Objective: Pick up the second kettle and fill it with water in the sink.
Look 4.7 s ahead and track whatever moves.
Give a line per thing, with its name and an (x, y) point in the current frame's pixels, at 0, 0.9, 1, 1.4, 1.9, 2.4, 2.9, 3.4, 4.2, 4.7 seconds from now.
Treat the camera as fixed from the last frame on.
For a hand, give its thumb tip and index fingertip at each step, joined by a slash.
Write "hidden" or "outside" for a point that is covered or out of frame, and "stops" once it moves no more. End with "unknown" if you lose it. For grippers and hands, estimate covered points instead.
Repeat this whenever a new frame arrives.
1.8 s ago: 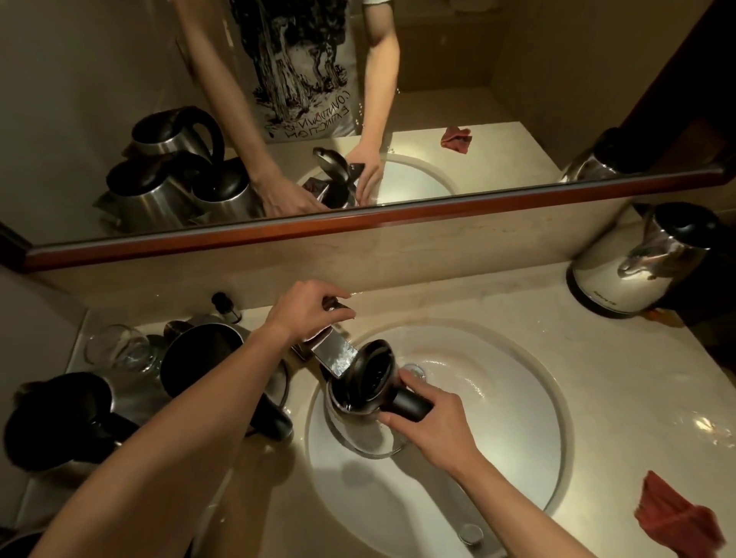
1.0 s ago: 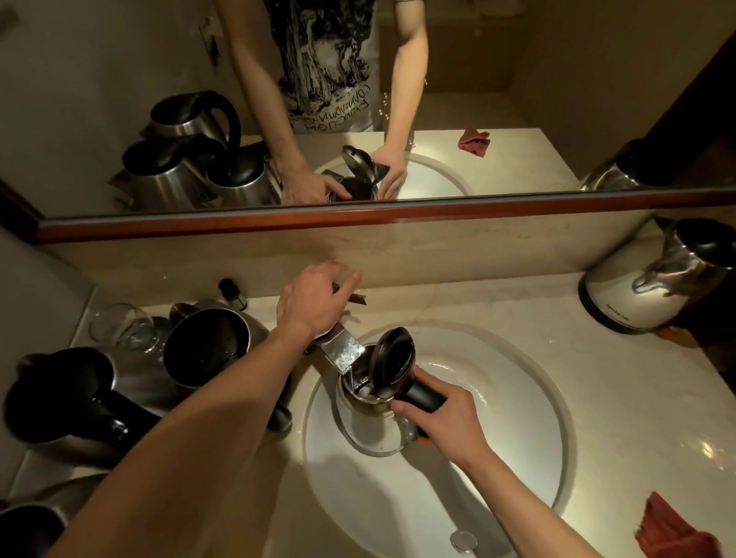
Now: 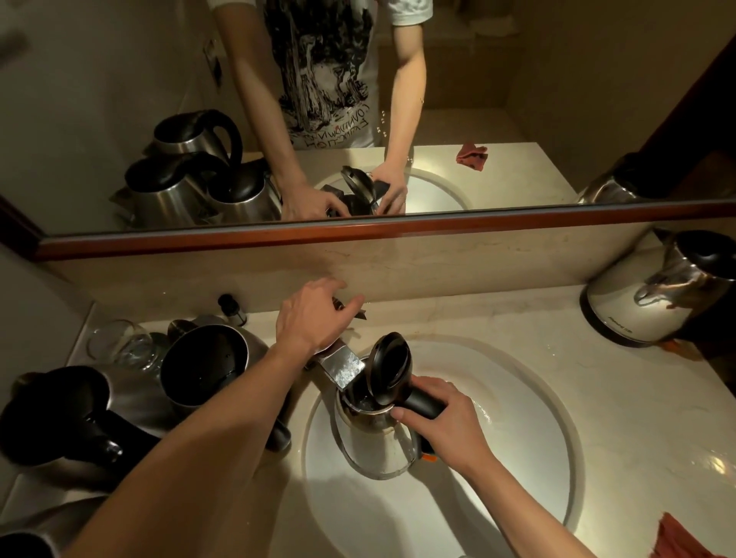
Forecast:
left hand: (360, 292)/(344, 281) (365, 297)/(347, 292) stops
right hand: (389, 414)/(400, 377) (385, 411)/(420, 416) (387, 410)/(421, 415) (387, 411)/(420, 415) (388, 411)/(421, 415) (388, 411)/(420, 416) (386, 410)/(419, 415) stops

